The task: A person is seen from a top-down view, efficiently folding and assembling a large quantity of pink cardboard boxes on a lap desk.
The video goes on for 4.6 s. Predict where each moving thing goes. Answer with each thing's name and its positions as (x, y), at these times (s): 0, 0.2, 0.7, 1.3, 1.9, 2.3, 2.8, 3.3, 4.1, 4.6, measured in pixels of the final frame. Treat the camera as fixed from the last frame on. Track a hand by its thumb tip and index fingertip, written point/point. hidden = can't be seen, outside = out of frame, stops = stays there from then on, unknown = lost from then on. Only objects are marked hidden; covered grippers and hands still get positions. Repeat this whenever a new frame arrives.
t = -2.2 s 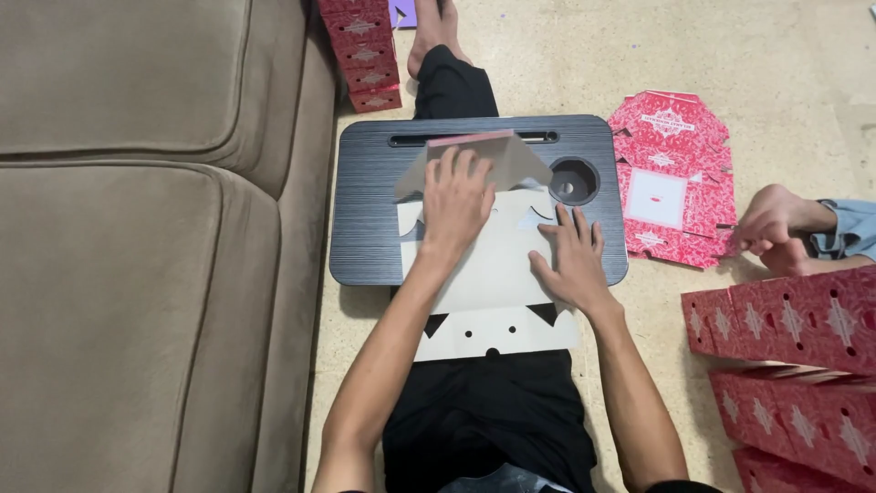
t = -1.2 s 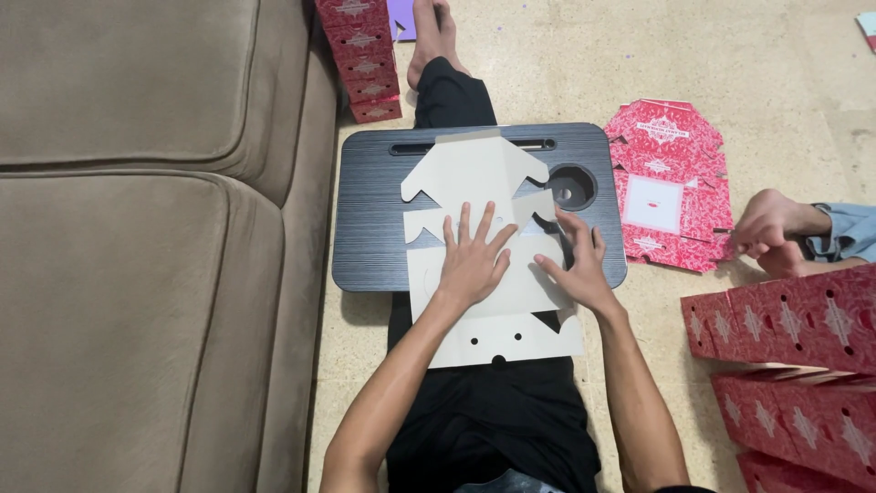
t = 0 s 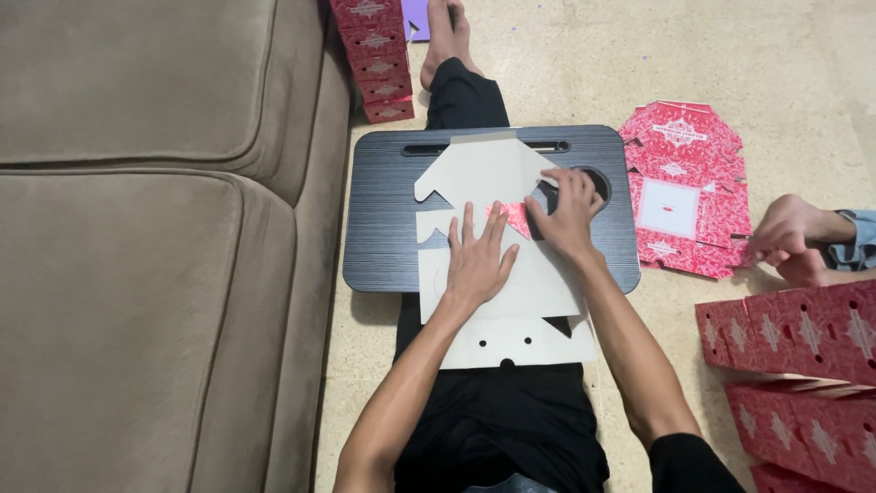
right hand: (527, 200)/(543, 175) (516, 200)/(549, 165) (522, 200)/(560, 157) (516, 218)/(557, 164) (516, 237)/(563, 170) (522, 211)/(568, 163) (515, 234)/(558, 166) (525, 202)/(565, 160) (525, 199)/(580, 158) (518, 223)/(562, 160)

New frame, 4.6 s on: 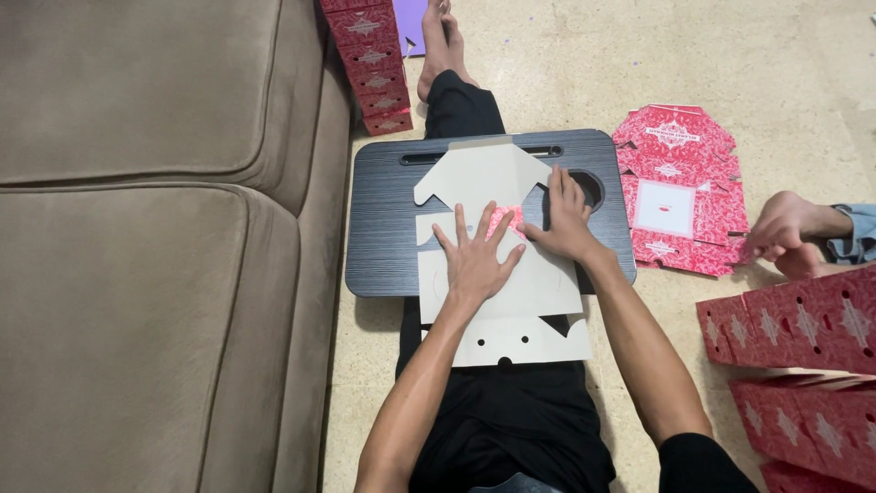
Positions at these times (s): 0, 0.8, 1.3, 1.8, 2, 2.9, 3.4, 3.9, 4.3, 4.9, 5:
left hand: (523, 247)/(511, 215) (523, 249)/(511, 214) (523, 251)/(511, 215) (523, 251)/(510, 214) (523, 252)/(510, 215) (504, 238)/(511, 212) stops
right hand: (515, 227)/(555, 164) (514, 211)/(555, 165) (525, 200)/(569, 161) (513, 230)/(558, 164) (516, 247)/(558, 166) (517, 235)/(558, 167) (516, 208)/(565, 167) (517, 209)/(562, 169) (512, 237)/(557, 171) (517, 235)/(556, 171) (519, 244)/(554, 172)

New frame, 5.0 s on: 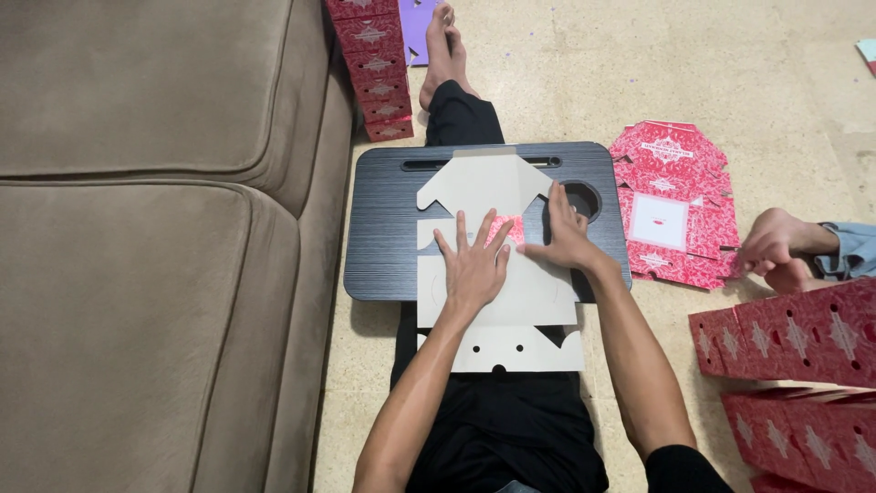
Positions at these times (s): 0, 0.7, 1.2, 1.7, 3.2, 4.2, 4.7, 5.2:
left hand: (507, 247)/(512, 223) (506, 247)/(511, 224) (508, 247)/(512, 224) (508, 248)/(512, 225) (448, 233)/(438, 213) (465, 247)/(478, 237) (470, 235)/(468, 231) (478, 254)/(474, 216)
right hand: (518, 253)/(554, 183) (512, 241)/(559, 178) (521, 224)/(565, 180) (513, 246)/(554, 183) (502, 258)/(518, 220) (504, 249)/(501, 219) (503, 256)/(496, 235) (482, 273)/(498, 231)

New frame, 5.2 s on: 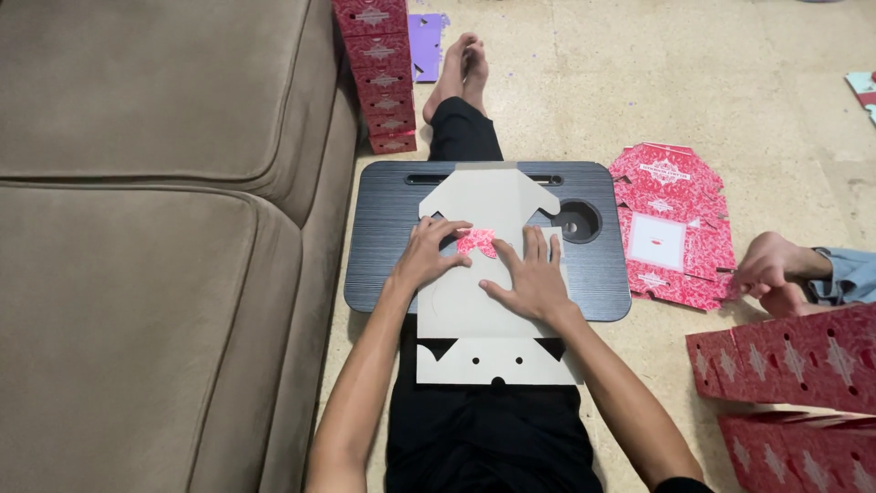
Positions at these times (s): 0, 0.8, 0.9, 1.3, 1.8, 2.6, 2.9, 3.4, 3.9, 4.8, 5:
left hand: (475, 266)/(471, 227) (480, 266)/(479, 231) (473, 252)/(476, 229) (473, 252)/(477, 228) (466, 239)/(476, 228) (476, 248)/(476, 225) (480, 254)/(477, 226) (482, 265)/(475, 218) (474, 249)/(465, 208) (460, 245)/(448, 201) (450, 239)/(456, 222)

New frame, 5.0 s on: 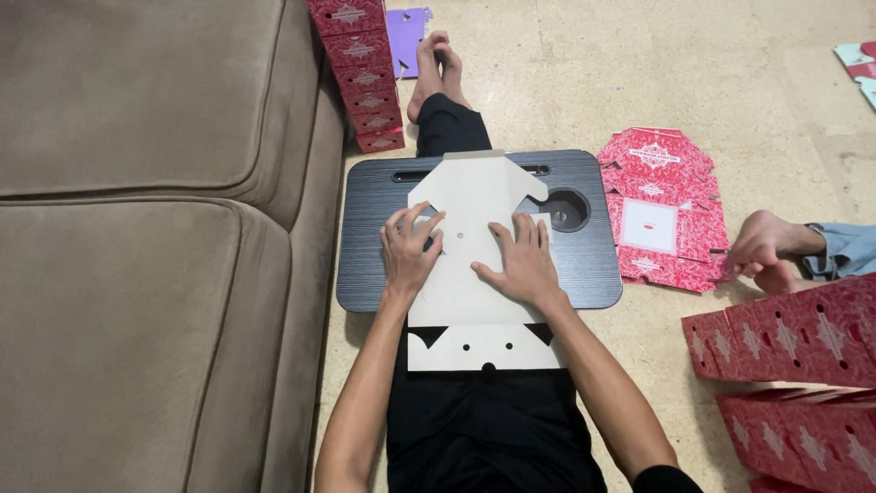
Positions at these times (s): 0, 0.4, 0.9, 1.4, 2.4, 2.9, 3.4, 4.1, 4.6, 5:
left hand: (439, 234)/(444, 216) (446, 240)/(443, 231) (526, 323)/(521, 291) (526, 318)/(522, 286) (489, 290)/(486, 263) (488, 288)/(496, 260) (492, 287)/(498, 258) (488, 281)/(499, 256) unknown
right hand: (468, 265)/(491, 227) (468, 265)/(490, 227) (563, 234)/(572, 213) (538, 316)/(562, 280) (493, 306)/(492, 274) (488, 316)/(482, 285) (509, 244)/(537, 215) (507, 247)/(537, 212) (505, 285)/(536, 234) (506, 311)/(522, 253)

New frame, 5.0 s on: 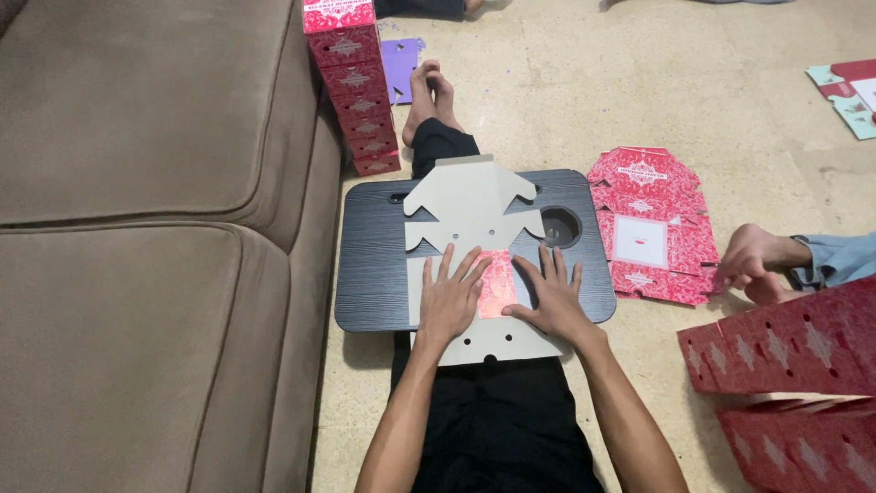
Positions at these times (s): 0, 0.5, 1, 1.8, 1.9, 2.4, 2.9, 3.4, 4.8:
right hand: (500, 312)/(514, 256) (500, 312)/(501, 267) (513, 326)/(508, 312) (522, 285)/(523, 275) (521, 264)/(530, 241) (503, 260)/(527, 214) (510, 313)/(532, 256) (509, 257)/(545, 217) (505, 306)/(530, 233)

